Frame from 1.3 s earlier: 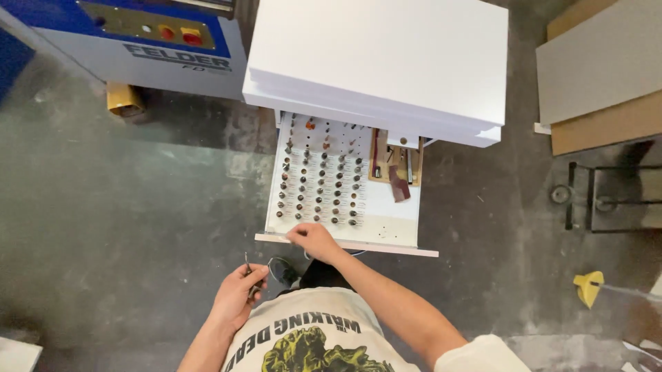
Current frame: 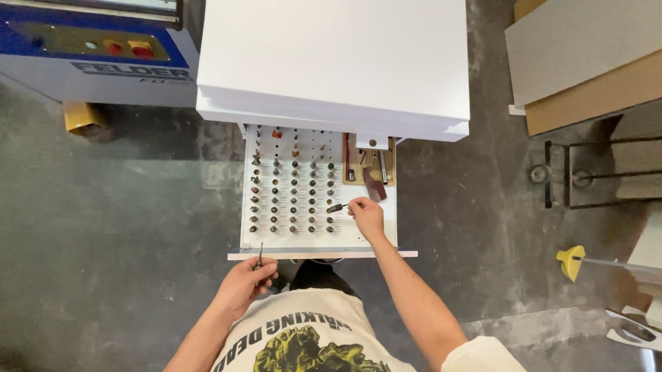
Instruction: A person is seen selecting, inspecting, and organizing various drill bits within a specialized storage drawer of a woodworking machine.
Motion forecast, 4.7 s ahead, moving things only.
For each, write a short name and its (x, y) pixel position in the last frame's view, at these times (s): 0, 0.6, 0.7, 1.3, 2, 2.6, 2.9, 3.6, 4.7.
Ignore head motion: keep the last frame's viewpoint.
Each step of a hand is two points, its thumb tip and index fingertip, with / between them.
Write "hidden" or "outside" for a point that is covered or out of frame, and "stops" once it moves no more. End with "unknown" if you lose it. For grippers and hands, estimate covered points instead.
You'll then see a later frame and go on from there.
thin drill bit with metal shank: (260, 262) (249, 270) (250, 270) (279, 276) (281, 301) (289, 289) (290, 289) (288, 288) (285, 292)
short dark drill bit: (337, 208) (337, 204) (338, 204) (291, 274) (295, 281) (303, 281) stops
left hand: (273, 265)/(277, 265) (262, 269)/(267, 267) (262, 269)/(268, 269) (281, 290)/(287, 278) (279, 295)/(291, 292) (283, 291)/(292, 282) (284, 290)/(294, 286) (283, 284)/(296, 285) (279, 289)/(290, 287)
right hand: (353, 205)/(348, 207) (334, 203)/(337, 213) (331, 203)/(336, 199) (293, 272)/(288, 266) (300, 276)/(295, 271) (309, 273)/(310, 282) (310, 275)/(308, 281) (308, 279)/(309, 287) (314, 271)/(307, 288)

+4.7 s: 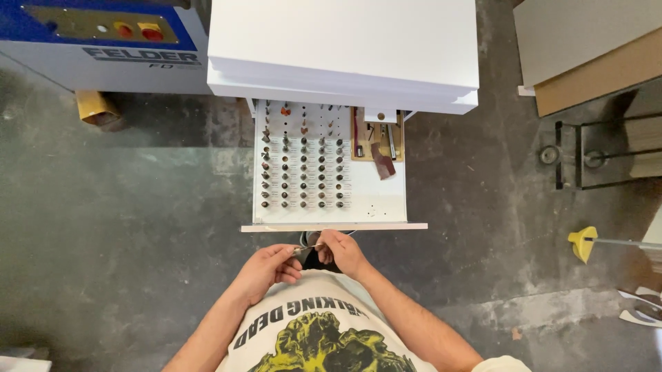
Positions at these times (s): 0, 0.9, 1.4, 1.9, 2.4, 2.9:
thin drill bit with metal shank: (297, 252) (290, 262) (281, 250) (289, 235) (267, 234) (299, 248)
short dark drill bit: (316, 246) (302, 253) (296, 239) (303, 218) hidden hidden
left hand: (291, 248)/(301, 249) (287, 257)/(296, 262) (283, 238)/(294, 251) (287, 223)/(298, 235) (269, 226)/(279, 229) (297, 243)/(301, 252)
right hand: (324, 232)/(318, 249) (304, 248)/(306, 251) (302, 235)/(301, 241) (305, 210)/(307, 215) (372, 196)/(371, 200) (304, 244)/(305, 244)

